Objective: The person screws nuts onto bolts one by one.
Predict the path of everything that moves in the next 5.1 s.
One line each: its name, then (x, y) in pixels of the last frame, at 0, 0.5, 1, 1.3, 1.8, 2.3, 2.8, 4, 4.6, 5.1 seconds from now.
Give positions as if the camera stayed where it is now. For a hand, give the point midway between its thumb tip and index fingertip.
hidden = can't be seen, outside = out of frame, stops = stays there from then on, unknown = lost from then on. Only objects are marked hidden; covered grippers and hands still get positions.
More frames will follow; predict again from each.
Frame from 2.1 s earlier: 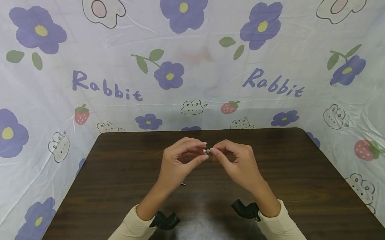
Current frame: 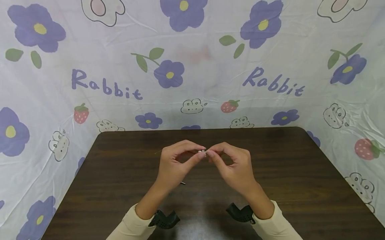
silver bolt: (203, 151) (203, 152) (203, 153) (204, 151) (202, 153) (201, 153) (204, 151) (203, 150) (203, 154) (205, 166)
silver hex nut: (204, 151) (204, 152) (203, 153) (204, 151) (202, 153) (201, 153) (203, 151) (203, 150) (203, 154) (205, 166)
left hand: (205, 149) (205, 149) (202, 147) (205, 147) (202, 144) (202, 146) (206, 149) (206, 147) (206, 150) (208, 162)
right hand: (210, 151) (210, 150) (210, 152) (210, 150) (209, 151) (209, 151) (211, 149) (210, 148) (208, 153) (209, 164)

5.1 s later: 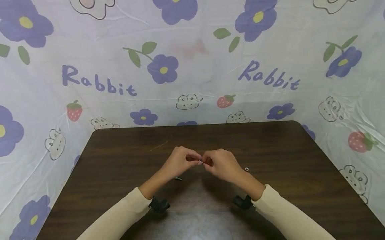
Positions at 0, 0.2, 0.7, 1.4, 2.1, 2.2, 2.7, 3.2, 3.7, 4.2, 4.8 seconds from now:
silver bolt: (202, 162) (202, 167) (203, 171) stops
silver hex nut: (201, 162) (201, 167) (202, 171) stops
silver bolt: hidden hidden (236, 168) (236, 168) (236, 168) (236, 168) (236, 168) (236, 168) (236, 169) (232, 167) (219, 155)
silver hex nut: (247, 169) (247, 169) (247, 169) (247, 169) (247, 169) (247, 169) (247, 168) (246, 169) (246, 170) (244, 168) (233, 161)
left hand: (204, 158) (203, 160) (200, 161) (212, 158) (230, 162) (232, 162) (234, 163) (232, 164) (233, 163) (231, 161) (219, 151)
right hand: (205, 160) (207, 164) (207, 167) (226, 161) (247, 164) (247, 165) (244, 166) (244, 166) (244, 166) (243, 165) (233, 157)

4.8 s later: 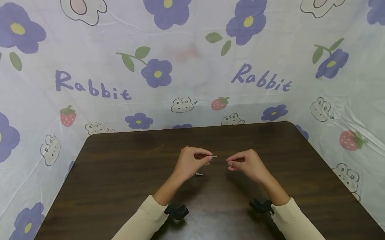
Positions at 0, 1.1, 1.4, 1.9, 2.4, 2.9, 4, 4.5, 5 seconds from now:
silver bolt: (214, 157) (198, 149) (197, 150) (198, 150) (197, 150) (197, 149) (200, 153) (199, 151) (197, 150)
silver hex nut: (228, 162) (203, 149) (203, 150) (203, 149) (204, 150) (203, 149) (206, 152) (206, 151) (203, 150)
left hand: (214, 153) (198, 147) (197, 147) (196, 147) (196, 147) (195, 148) (199, 151) (197, 150) (195, 149)
right hand: (228, 159) (202, 147) (202, 148) (203, 147) (203, 148) (202, 149) (208, 152) (209, 150) (204, 147)

